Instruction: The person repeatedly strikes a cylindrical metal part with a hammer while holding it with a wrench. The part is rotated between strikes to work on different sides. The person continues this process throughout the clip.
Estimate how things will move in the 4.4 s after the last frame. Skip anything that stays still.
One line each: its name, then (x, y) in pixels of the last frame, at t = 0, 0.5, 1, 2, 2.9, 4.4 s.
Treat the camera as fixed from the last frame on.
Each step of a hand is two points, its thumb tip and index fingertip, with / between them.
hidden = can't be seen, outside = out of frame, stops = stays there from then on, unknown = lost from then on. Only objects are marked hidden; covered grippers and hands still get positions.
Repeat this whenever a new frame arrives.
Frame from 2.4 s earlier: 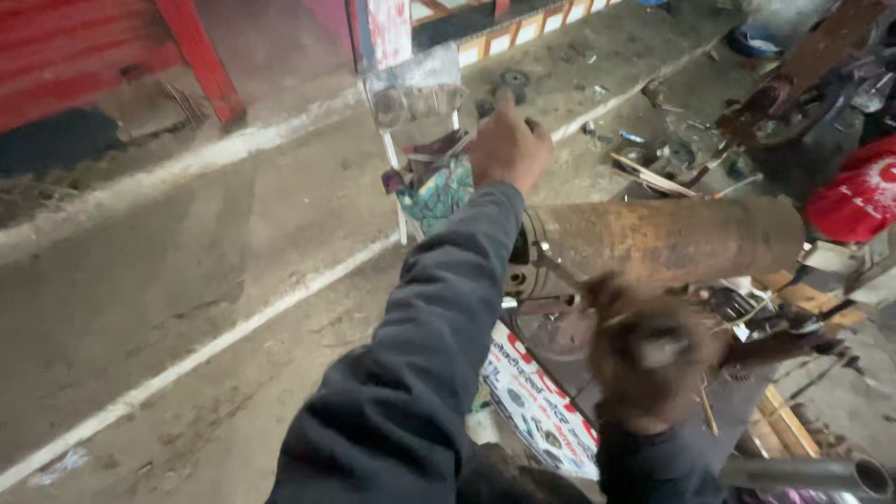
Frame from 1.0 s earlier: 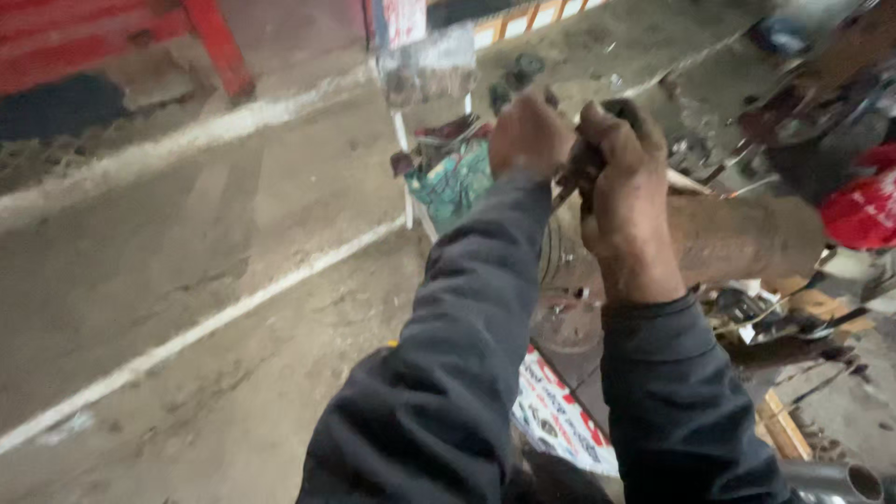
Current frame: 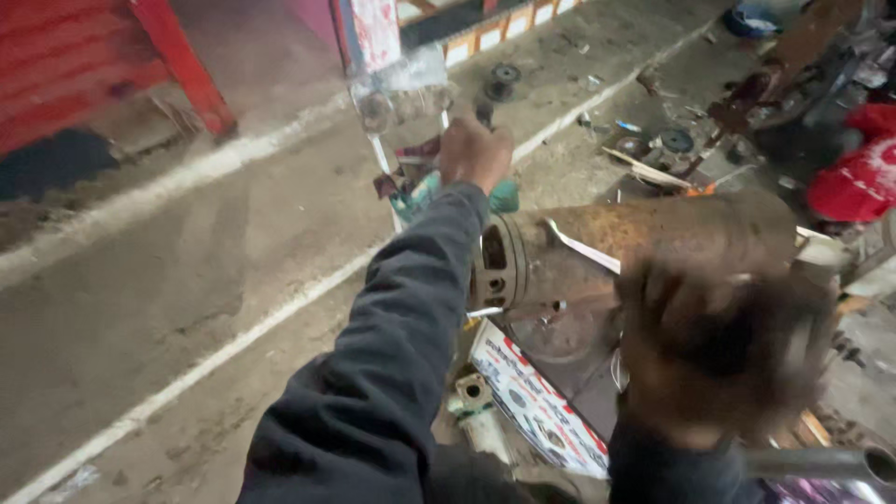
steel wrench: (602, 258) (512, 199) (515, 206) (522, 221) hidden (504, 221)
left hand: (502, 125)/(481, 120) (508, 126)/(490, 106) (520, 126)/(510, 118) (516, 121)/(498, 100) (506, 130)/(499, 131) (521, 128)/(507, 119)
right hand: (731, 310)/(686, 310) (552, 96)/(531, 104) (541, 216)/(534, 231) (593, 140)/(585, 180) (485, 175)/(519, 206) (499, 136)/(526, 158)

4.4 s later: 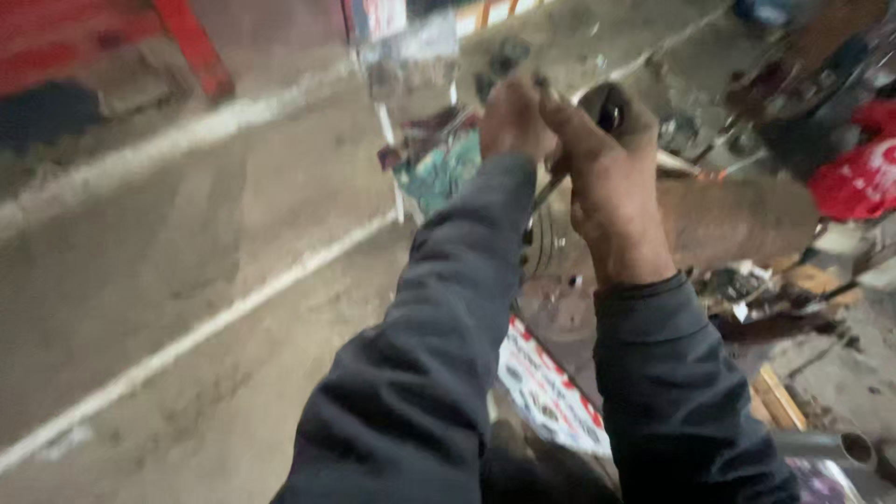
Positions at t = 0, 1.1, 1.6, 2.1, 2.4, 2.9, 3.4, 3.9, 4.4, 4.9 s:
rusty cylindrical pump motor: (680, 224) (680, 224) (680, 224) (680, 224) (680, 224) (680, 224) (649, 230) (644, 215) (664, 215) (661, 208)
steel wrench: (549, 189) (589, 209) (551, 192) (552, 235) (549, 272) (598, 274) (650, 276) (650, 276) hidden hidden
green-handled screwdriver: hidden hidden hidden hidden hidden (517, 156) (465, 161) (487, 247) (473, 269) (429, 214)
left hand: (553, 101)/(537, 91) (547, 97)/(530, 77) (560, 97)/(544, 89) (554, 102)/(535, 97) (525, 107)/(506, 99) (552, 56)/(551, 37) (483, 163)/(482, 148) (498, 251)/(485, 233) (494, 261)/(492, 280) (457, 202)/(462, 206)
right hand: (550, 103)/(576, 127) (660, 165)/(659, 181) (562, 108)/(586, 137) (554, 255)/(588, 291) (535, 356)/(553, 356) (627, 364)/(647, 352) (536, 280)/(568, 219) (523, 267)/(545, 209) (535, 225)/(529, 191) (596, 136)/(590, 134)

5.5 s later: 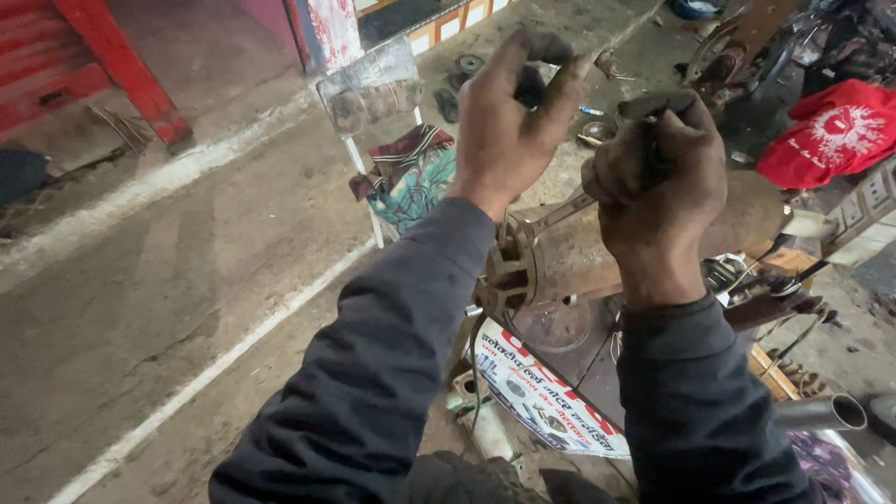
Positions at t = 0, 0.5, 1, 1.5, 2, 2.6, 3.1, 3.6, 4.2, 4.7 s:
steel wrench: (571, 207) (538, 206) (617, 294) (543, 203) (541, 275) (596, 261) (539, 234) (580, 220) (539, 278) (588, 248)
green-handled screwdriver: (529, 91) (492, 211) (494, 215) (497, 219) (492, 215) (487, 212) (494, 213) hidden hidden hidden
left hand: (580, 74)/(562, 63) (516, 105)/(508, 100) (512, 114)/(505, 104) (528, 121)/(520, 108) (516, 122)/(508, 110) (487, 117)/(474, 111) (487, 124)/(474, 114) (489, 120)/(473, 110) (471, 132)/(455, 123) (489, 133)/(468, 118)
right hand: (668, 116)/(640, 120) (601, 121)/(570, 127) (755, 411)/(707, 355) (600, 115)/(570, 128) (585, 348)/(565, 337) (678, 354)/(650, 351) (586, 197)/(580, 228) (702, 186)/(677, 237) (586, 340)/(585, 352) (759, 249)/(690, 281)

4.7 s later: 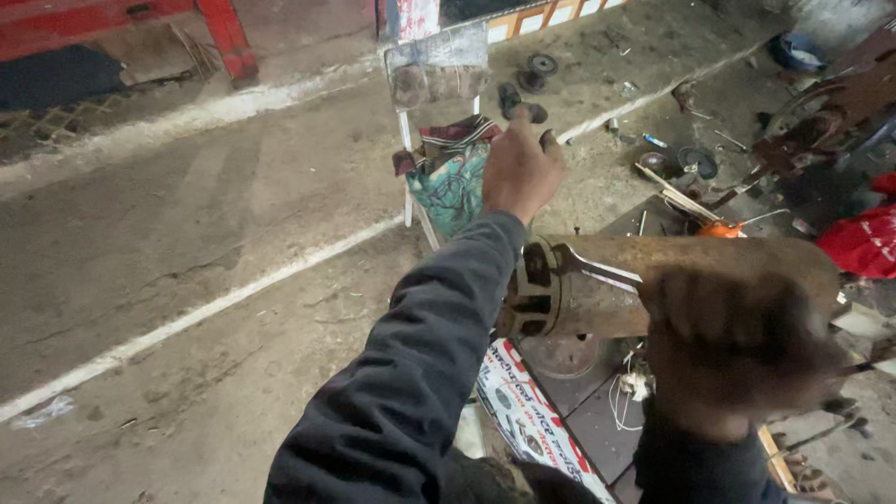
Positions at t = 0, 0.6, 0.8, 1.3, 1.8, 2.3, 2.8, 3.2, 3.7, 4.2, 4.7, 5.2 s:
steel wrench: (623, 279) (566, 256) (553, 308) (603, 283) (581, 228) (563, 310) (643, 270) (551, 215) (469, 312) (540, 216) (506, 222) (540, 339)
left hand: (550, 136)/(533, 115) (540, 136)/(524, 113) (540, 135)/(517, 108) (544, 135)/(527, 113) (560, 146)/(545, 121) (537, 139)/(516, 114) (530, 131)/(509, 106) (528, 128)/(512, 99) (484, 103)/(458, 81) (487, 99)/(450, 66) (495, 103)/(470, 74) (505, 99)/(477, 72)
right hand: (816, 328)/(726, 341) (632, 211)/(618, 239) (577, 360)/(582, 358) (767, 332)/(702, 356) (670, 128)/(644, 168) (589, 405)/(595, 399) (881, 293)/(776, 325) (641, 87)/(611, 141) (554, 434)/(546, 429) (685, 109)/(657, 180) (645, 99)/(579, 177) outside/(611, 447)

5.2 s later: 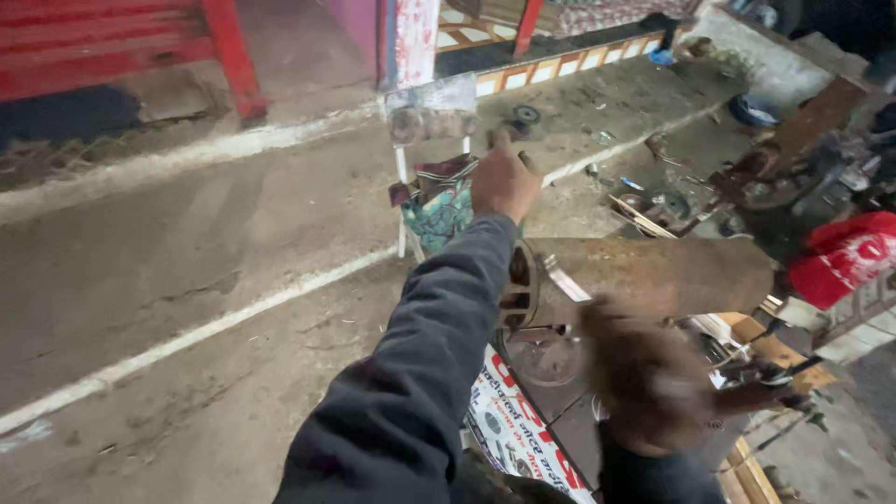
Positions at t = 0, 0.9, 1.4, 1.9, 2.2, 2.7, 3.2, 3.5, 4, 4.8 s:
steel wrench: (575, 290) (540, 258) (587, 296) (557, 227) (546, 230) (551, 265) (625, 268) (556, 241) (553, 258) (563, 256)
left hand: (529, 155)/(508, 136) (539, 171)/(521, 139) (536, 157)/(515, 133) (542, 161)/(521, 136) (541, 168)/(517, 143) (525, 160)/(508, 156) (534, 164)/(512, 142) (539, 165)/(519, 146) (540, 168)/(521, 147) (536, 163)/(510, 134)
right hand: (657, 362)/(620, 357) (625, 193)/(593, 230) (674, 350)/(628, 356) (625, 135)/(605, 176) (596, 124)/(589, 168) (607, 235)/(588, 262) (744, 306)/(692, 325) (629, 157)/(609, 200) (622, 205)/(601, 249) (655, 206)/(638, 245)

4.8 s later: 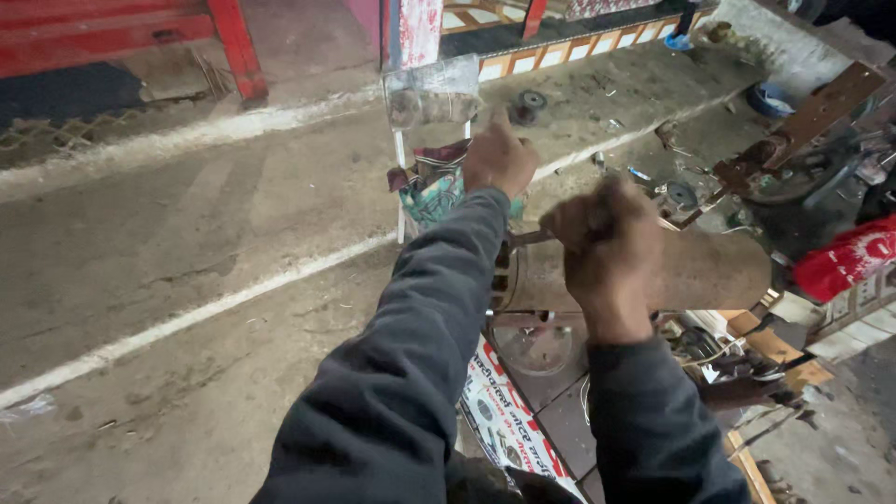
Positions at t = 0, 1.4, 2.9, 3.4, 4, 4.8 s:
steel wrench: (536, 237) (555, 250) (513, 287) (541, 248) (525, 210) hidden
left hand: (525, 143)/(500, 113) (520, 133)/(500, 107) (517, 145)/(495, 139) (520, 132)/(505, 118) (535, 140)/(525, 125) (532, 140)/(522, 130)
right hand: (633, 185)/(615, 227) (683, 248)/(647, 284) (514, 358)/(531, 351) (644, 207)/(631, 243) (586, 106)/(575, 151) (518, 162)/(547, 188)

